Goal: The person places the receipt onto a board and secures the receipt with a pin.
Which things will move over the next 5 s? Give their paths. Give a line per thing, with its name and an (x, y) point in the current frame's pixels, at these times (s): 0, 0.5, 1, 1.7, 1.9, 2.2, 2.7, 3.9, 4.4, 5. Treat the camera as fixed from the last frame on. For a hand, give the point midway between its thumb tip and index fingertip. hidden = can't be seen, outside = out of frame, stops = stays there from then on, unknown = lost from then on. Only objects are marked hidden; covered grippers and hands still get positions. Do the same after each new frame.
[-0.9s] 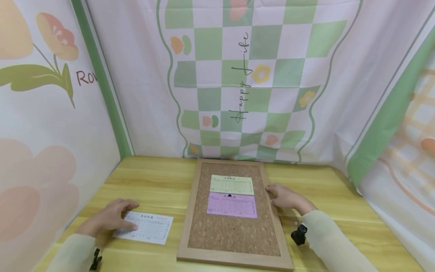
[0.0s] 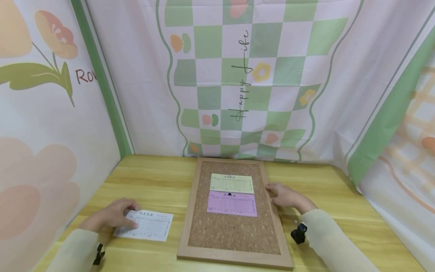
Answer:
white paper receipt: (145, 225) (145, 225) (146, 224) (144, 221) (144, 219) (147, 216) (149, 211) (152, 204) (157, 203) (165, 198)
left hand: (147, 220) (147, 220) (148, 217) (145, 209) (146, 208) (147, 204) (149, 198) (151, 191) (155, 190) (161, 188)

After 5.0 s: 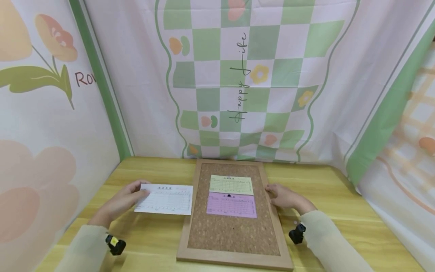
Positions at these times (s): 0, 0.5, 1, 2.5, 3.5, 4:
white paper receipt: (164, 199) (173, 199) (182, 201) (198, 203) (208, 204) (212, 205)
left hand: (160, 190) (168, 190) (176, 191) (192, 193) (202, 194) (206, 194)
right hand: (277, 194) (277, 194) (278, 194) (275, 192) (263, 192) (256, 194)

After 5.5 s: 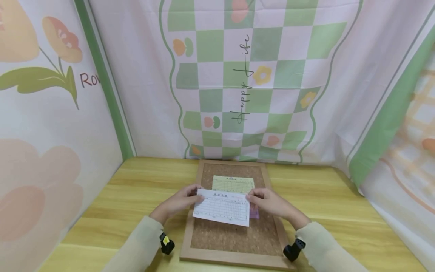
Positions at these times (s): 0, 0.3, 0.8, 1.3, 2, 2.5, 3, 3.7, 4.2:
white paper receipt: (222, 207) (224, 208) (228, 212) (231, 216) (233, 224) (234, 228) (234, 231) stops
left hand: (214, 196) (213, 196) (214, 201) (215, 207) (215, 215) (215, 219) (216, 222) stops
right hand: (256, 201) (258, 203) (262, 206) (265, 212) (266, 216) (268, 220) (269, 223) stops

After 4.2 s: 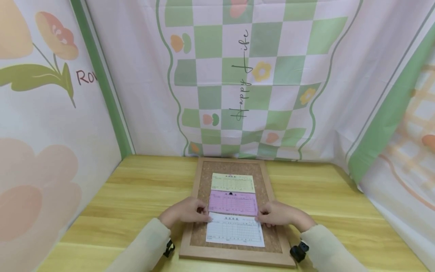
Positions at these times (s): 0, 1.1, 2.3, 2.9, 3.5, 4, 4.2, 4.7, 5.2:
right hand: (269, 221) (268, 221) (268, 221) (268, 221) (271, 217) (278, 214) (281, 213) (287, 213) (296, 215)

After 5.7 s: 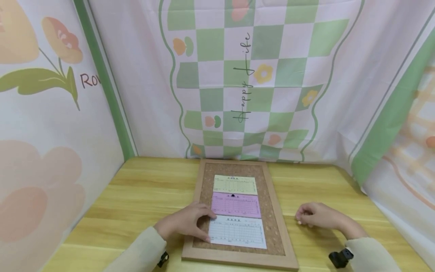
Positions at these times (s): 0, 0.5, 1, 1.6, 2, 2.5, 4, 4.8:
small white push pin: (299, 222) (300, 222) (300, 223) (299, 223) (297, 222) (293, 220) (270, 214) (251, 215)
right hand: (307, 220) (309, 223) (309, 223) (308, 223) (306, 221) (302, 219) (279, 212) (260, 213)

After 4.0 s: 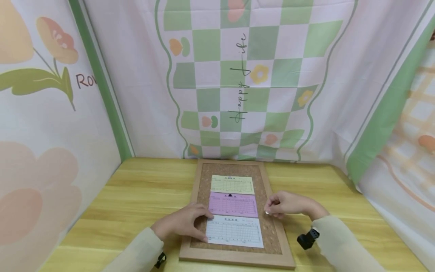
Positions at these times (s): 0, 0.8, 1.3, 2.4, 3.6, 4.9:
small white push pin: (267, 213) (248, 214) (240, 215) (231, 217) stops
right hand: (276, 211) (257, 212) (249, 214) (240, 215) stops

